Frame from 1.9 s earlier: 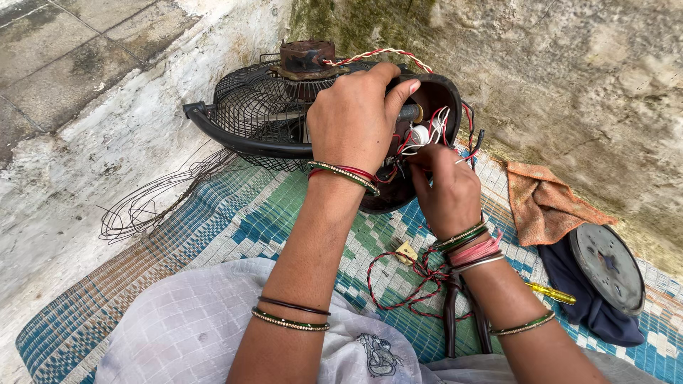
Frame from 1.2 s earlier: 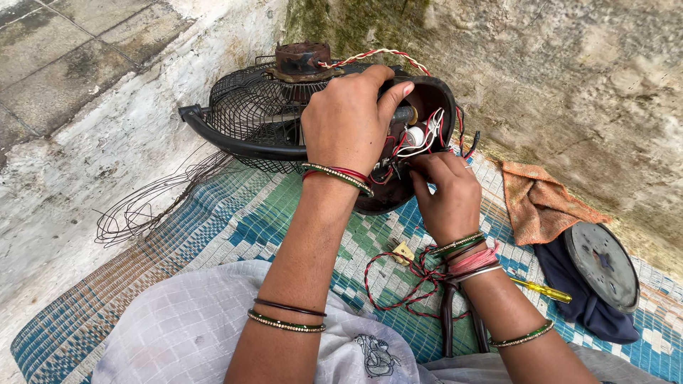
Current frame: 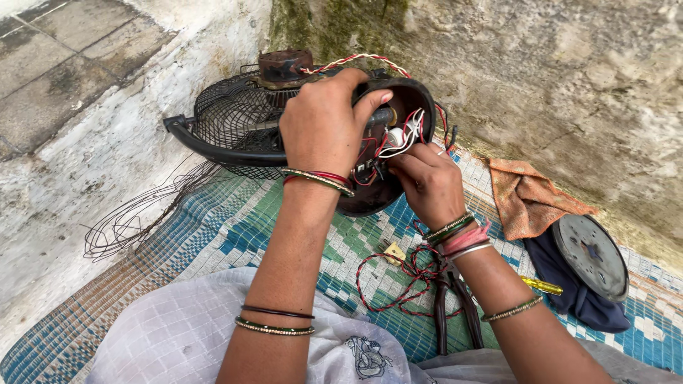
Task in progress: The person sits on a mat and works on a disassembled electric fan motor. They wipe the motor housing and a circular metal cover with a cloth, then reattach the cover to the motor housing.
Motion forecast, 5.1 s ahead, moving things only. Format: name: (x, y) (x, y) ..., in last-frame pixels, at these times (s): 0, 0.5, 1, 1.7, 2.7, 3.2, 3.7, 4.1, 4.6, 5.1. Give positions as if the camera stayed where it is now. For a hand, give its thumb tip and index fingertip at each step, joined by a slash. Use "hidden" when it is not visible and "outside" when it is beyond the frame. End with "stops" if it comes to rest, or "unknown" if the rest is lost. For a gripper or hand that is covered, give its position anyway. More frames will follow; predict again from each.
black electric fan with open base housing: (304, 132) (321, 126) (327, 131) (321, 129) stops
left hand: (391, 91)/(362, 80) (377, 166)/(363, 116) (385, 224)/(338, 179) (351, 212)/(343, 158) stops
right hand: (394, 170)/(392, 161) (401, 168)/(401, 161) (397, 169)/(397, 164) (402, 163)/(396, 151) (403, 162)/(391, 153) (400, 160)/(399, 153) (395, 161)/(396, 154) (395, 161)/(395, 150) (399, 162)/(412, 148) (395, 158)/(414, 148)

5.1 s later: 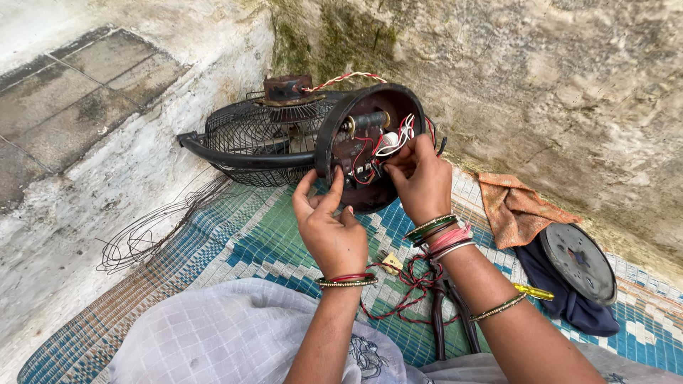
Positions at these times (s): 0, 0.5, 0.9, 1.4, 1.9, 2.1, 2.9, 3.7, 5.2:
right hand: (389, 167)/(406, 157) (391, 173)/(402, 162) (392, 169)/(405, 152) (391, 170)/(396, 166) (397, 178)/(395, 173) (397, 173)/(408, 167) (389, 174)/(397, 170) (389, 176)/(394, 168) (393, 178)/(400, 165)

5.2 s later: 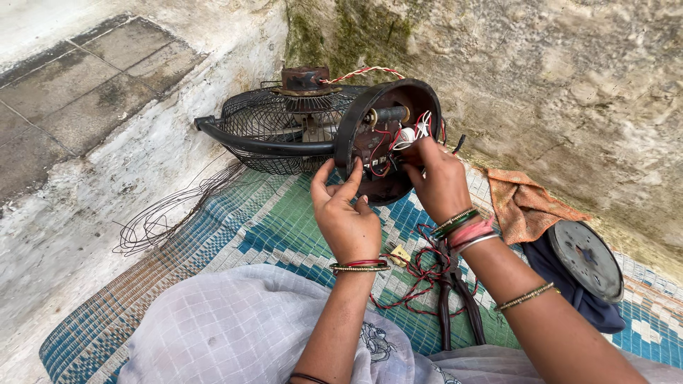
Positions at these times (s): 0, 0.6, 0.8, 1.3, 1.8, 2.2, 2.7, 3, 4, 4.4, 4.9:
right hand: (407, 165)/(415, 152) (403, 163)/(409, 152) (402, 165)/(407, 154) (412, 162)/(420, 139) (402, 161)/(405, 150) (407, 164)/(414, 146) (407, 170)/(402, 156) (405, 163)/(411, 152) (406, 162)/(414, 144) (400, 165)/(402, 153) (464, 241)/(468, 222)

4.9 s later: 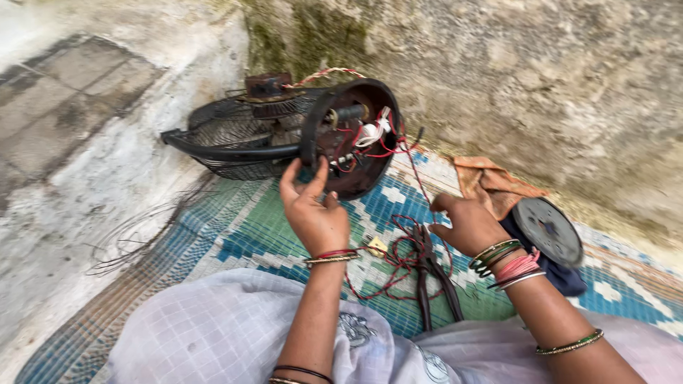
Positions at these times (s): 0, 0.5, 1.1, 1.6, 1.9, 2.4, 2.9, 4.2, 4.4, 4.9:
orange cloth: (489, 183) (493, 188) (492, 198) (460, 223) (422, 201) (391, 153) (397, 196) (340, 181) (350, 182) (398, 234)
black electric fan with open base housing: (299, 130) (308, 139) (312, 135) (308, 133) (307, 130) stops
left hand: (330, 200)/(325, 156) (334, 207)/(331, 163) (343, 200)/(327, 190) (342, 197)/(316, 189) (336, 188)/(319, 190) (332, 186)/(316, 191) stops
right hand: (435, 227)/(438, 209) (476, 226)/(483, 214) (513, 192)/(533, 192) (474, 214)/(480, 213) (437, 202)/(427, 183) (388, 188)/(374, 162) (419, 200)/(402, 168) (355, 225)/(337, 192) (377, 200)/(367, 184) (423, 220)/(395, 210)

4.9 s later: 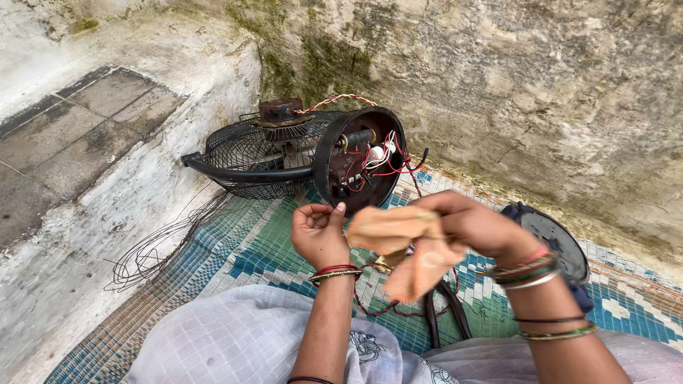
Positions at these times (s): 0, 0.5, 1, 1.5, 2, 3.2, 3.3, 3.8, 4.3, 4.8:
orange cloth: (406, 245) (511, 76) (580, 51) (443, 101) (388, 148) (554, 80) (383, 120) (371, 153) (384, 144) (423, 124)
right hand: (427, 232)/(401, 223) (503, 151)/(526, 108) (490, 141)/(522, 89) (413, 148)/(437, 116) (385, 150)/(397, 140) (502, 126)/(584, 106) (406, 168)/(389, 137) (388, 191)/(376, 184) (400, 191)/(384, 164) (409, 180)/(402, 151)

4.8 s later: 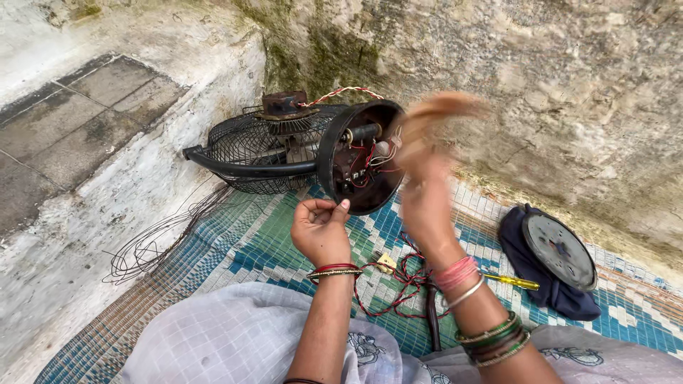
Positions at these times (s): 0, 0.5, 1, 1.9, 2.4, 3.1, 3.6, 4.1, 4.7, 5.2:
orange cloth: (432, 121) (467, 99) (392, 94) (388, 154) (414, 113) (405, 159) (380, 200) (390, 203) (409, 202) (378, 197)
right hand: (416, 179)/(410, 149) (434, 147)/(436, 99) (375, 136)/(369, 118) (392, 137)/(396, 139) (442, 116)/(427, 110) (436, 170)/(428, 162) (402, 193)/(388, 183) (420, 193)/(405, 165) (416, 212)/(415, 191) (389, 211)/(383, 190)

